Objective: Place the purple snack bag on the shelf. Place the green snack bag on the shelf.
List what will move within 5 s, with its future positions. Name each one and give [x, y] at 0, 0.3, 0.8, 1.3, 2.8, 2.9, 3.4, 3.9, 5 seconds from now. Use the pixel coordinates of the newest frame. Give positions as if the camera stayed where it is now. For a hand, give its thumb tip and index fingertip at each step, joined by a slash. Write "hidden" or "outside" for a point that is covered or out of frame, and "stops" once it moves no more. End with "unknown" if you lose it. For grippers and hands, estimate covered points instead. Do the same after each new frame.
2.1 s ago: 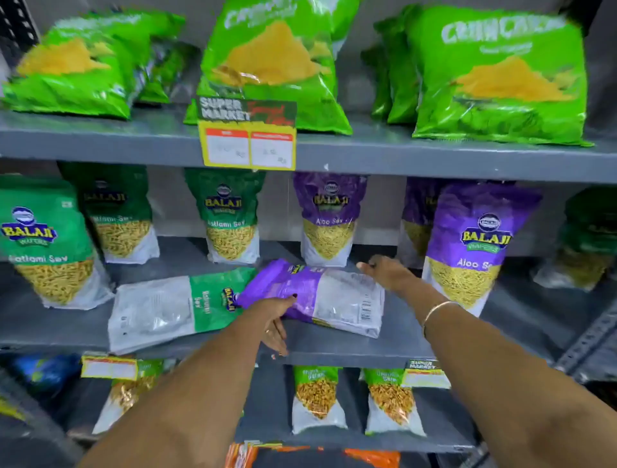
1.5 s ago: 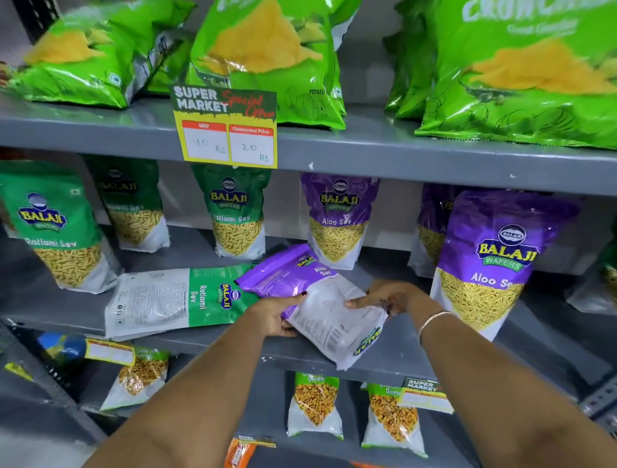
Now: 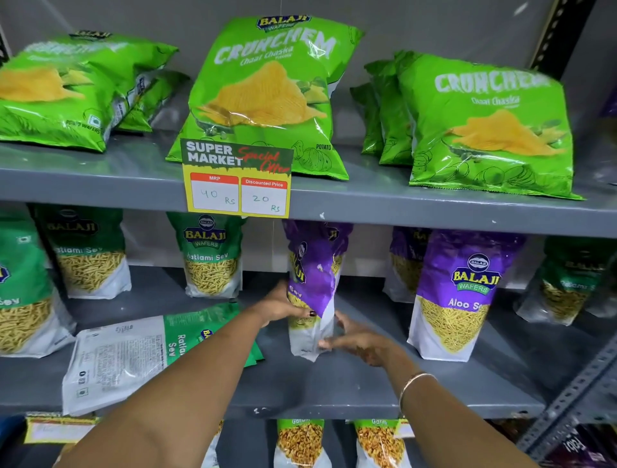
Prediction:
green Ratlami Sev snack bag: [154, 353] [154, 353] [154, 353] [180, 351] [163, 279] [164, 279] [161, 284] [175, 284] [178, 281]
left hand: [308, 318]/[294, 290] [320, 313]/[291, 288] [311, 315]/[282, 292] [222, 313]/[208, 294] [153, 316]/[156, 284] [142, 320]/[155, 292] [147, 330]/[160, 289] [162, 327]/[170, 288] [115, 344]/[92, 354]
right hand: [314, 345]/[316, 319] [315, 336]/[330, 312] [332, 332]/[331, 309] [306, 367]/[322, 374] [174, 289]/[214, 274] [177, 288]/[221, 291] [161, 346]/[192, 309] [168, 343]/[203, 312] [185, 352]/[190, 361]

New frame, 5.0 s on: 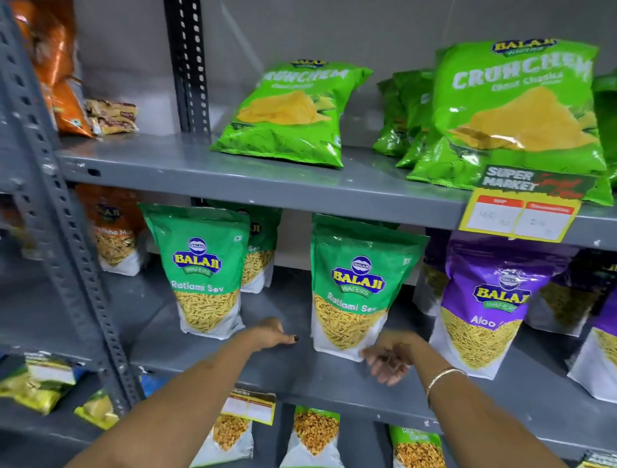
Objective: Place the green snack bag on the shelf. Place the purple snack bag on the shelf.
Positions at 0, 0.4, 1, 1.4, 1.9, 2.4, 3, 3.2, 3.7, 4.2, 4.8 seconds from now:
purple Aloo Sev snack bag: [492, 307] [492, 307] [492, 307] [492, 307] [492, 307] [492, 307] [492, 307] [492, 307] [492, 307] [489, 305] [524, 341]
green Ratlami Sev snack bag: [357, 288] [357, 288] [357, 288] [357, 288] [357, 288] [357, 292] [355, 318] stops
green Ratlami Sev snack bag: [201, 270] [205, 271] [202, 291] [201, 294] [188, 295] stops
left hand: [292, 338]/[276, 345] [200, 333]/[190, 320] [180, 353]/[181, 333] [175, 359]/[178, 334] [271, 363]/[272, 360] [328, 343]/[319, 328] [326, 365]/[316, 349] [325, 367]/[314, 349] [389, 402]/[382, 415] [471, 357]/[436, 330] [494, 393]/[461, 364]
right hand: [354, 355]/[363, 364] [225, 323]/[249, 311] [202, 345]/[232, 324] [200, 348]/[231, 327] [340, 367]/[348, 371] [357, 351]/[370, 322] [355, 375]/[379, 341] [357, 377]/[380, 342] [448, 376]/[463, 381] [497, 361]/[491, 338] [526, 404]/[513, 368]

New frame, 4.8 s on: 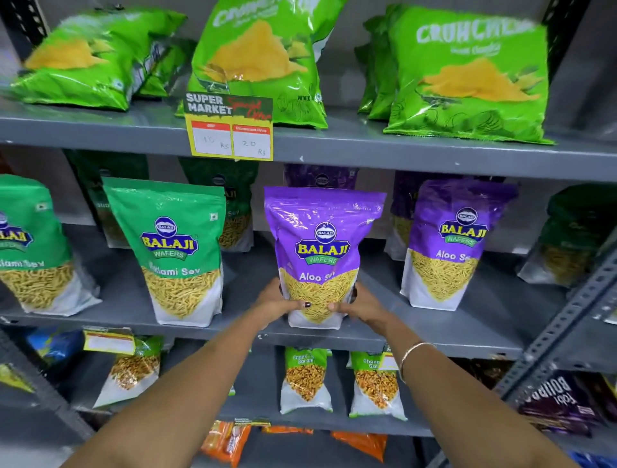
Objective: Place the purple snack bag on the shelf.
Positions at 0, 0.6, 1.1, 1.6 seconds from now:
left hand: [305, 304]/[291, 287] [308, 307]/[292, 286] [315, 338]/[302, 346] [429, 288]/[403, 271]
right hand: [325, 309]/[336, 286] [333, 312]/[341, 292] [369, 316]/[382, 308] [454, 289]/[468, 276]

